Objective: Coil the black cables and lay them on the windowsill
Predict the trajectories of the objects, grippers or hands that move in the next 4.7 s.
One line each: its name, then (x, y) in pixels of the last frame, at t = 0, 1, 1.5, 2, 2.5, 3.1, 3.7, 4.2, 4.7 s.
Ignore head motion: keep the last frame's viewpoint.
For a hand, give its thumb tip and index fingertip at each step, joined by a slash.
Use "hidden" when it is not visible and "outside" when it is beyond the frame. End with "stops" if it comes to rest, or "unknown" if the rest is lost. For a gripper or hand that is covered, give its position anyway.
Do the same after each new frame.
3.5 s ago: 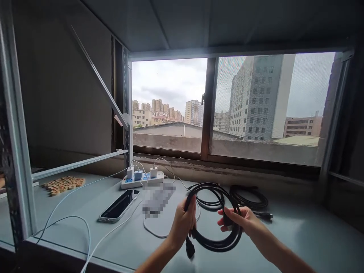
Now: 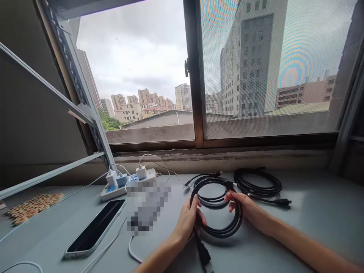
black coiled cable: (216, 208) (215, 204) (210, 189) stops
right hand: (229, 192)/(225, 200) (227, 193)/(226, 184) (229, 185)/(226, 181) (230, 190)/(230, 182) (229, 199)/(225, 186) (226, 211)/(220, 211) (227, 213)/(221, 214) (228, 213)/(221, 214) (240, 186)/(237, 179)

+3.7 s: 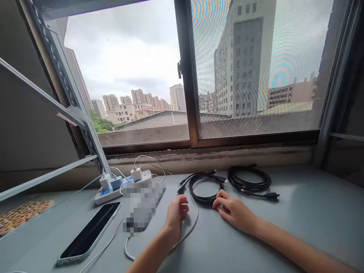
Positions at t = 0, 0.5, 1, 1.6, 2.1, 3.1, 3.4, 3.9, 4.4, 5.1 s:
right hand: (221, 210)/(215, 211) (222, 210)/(215, 211) (233, 184)/(230, 177) (240, 185)/(237, 181) stops

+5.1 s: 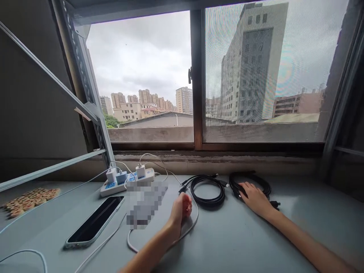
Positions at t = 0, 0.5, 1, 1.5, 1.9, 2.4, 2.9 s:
black coiled cable: (250, 184) (248, 154) (226, 138) (228, 145) (216, 139) (188, 123) (207, 146)
left hand: (188, 195)/(190, 202) (178, 188)/(181, 195) (182, 188)/(183, 192) (217, 134)/(223, 153) (181, 120)/(189, 124) (113, 130)/(124, 134) (145, 115)/(153, 121)
right hand: (241, 190)/(238, 187) (254, 148)/(252, 154) (227, 118)/(223, 122) (222, 127)/(220, 140) (247, 117)/(236, 119) (271, 109)/(264, 103) (260, 113)/(253, 112)

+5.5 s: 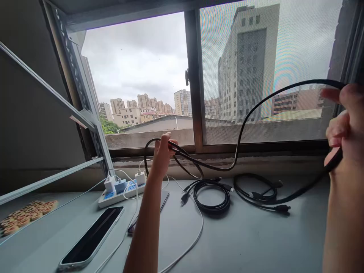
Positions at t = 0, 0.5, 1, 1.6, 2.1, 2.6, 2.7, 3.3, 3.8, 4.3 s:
black coiled cable: (219, 159) (208, 172) (212, 164) (240, 151) (240, 156) (227, 160) (227, 163) (249, 165) (278, 150) (271, 146)
left hand: (168, 133)/(175, 146) (192, 130)/(191, 150) (183, 125)/(197, 146) (193, 122)/(188, 123) (217, 131)/(218, 145) (194, 133)/(188, 153) (198, 133)/(192, 152) (224, 148)/(227, 162) (259, 169)/(272, 224) (260, 160)/(256, 187)

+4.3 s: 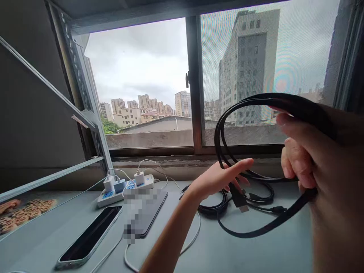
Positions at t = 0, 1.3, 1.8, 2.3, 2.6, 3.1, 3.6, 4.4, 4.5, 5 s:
black coiled cable: (264, 148) (242, 171) (264, 154) (277, 141) (236, 133) (201, 149) (197, 141) (199, 137) (199, 136) (197, 135)
left hand: (255, 161)/(251, 187) (222, 146)/(215, 164) (260, 182)/(277, 249) (252, 164)/(259, 170) (221, 145)/(218, 143) (186, 149)/(192, 149) (179, 148)/(186, 150) (183, 146)/(183, 150) stops
right hand: (276, 119)/(270, 116) (232, 140)/(226, 121) (279, 120)/(283, 101) unknown

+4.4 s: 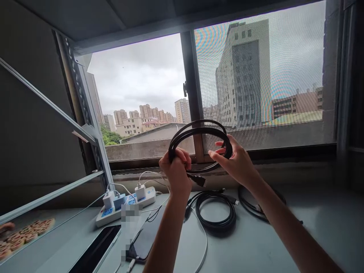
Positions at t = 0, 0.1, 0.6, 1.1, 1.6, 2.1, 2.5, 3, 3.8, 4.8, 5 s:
black coiled cable: (200, 148) (200, 147) (198, 146) (194, 147) (202, 163) (212, 175) (211, 190) (213, 205) (218, 207) stops
left hand: (184, 159)/(184, 163) (184, 159)/(184, 163) (185, 159)/(184, 161) (180, 157)/(181, 158) (184, 161)/(192, 159) (197, 164)/(203, 164) (200, 177)/(203, 181) (208, 200)/(203, 197) (207, 199)/(203, 198) (209, 202)/(207, 191) (210, 202)/(207, 191)
right hand: (210, 152)/(214, 141) (212, 151)/(213, 142) (214, 143)/(210, 143) (210, 145)/(209, 146) (206, 152)/(208, 132) (206, 152)/(204, 151) (209, 176)/(209, 168) (214, 194)/(217, 188) (215, 198)/(216, 191) stops

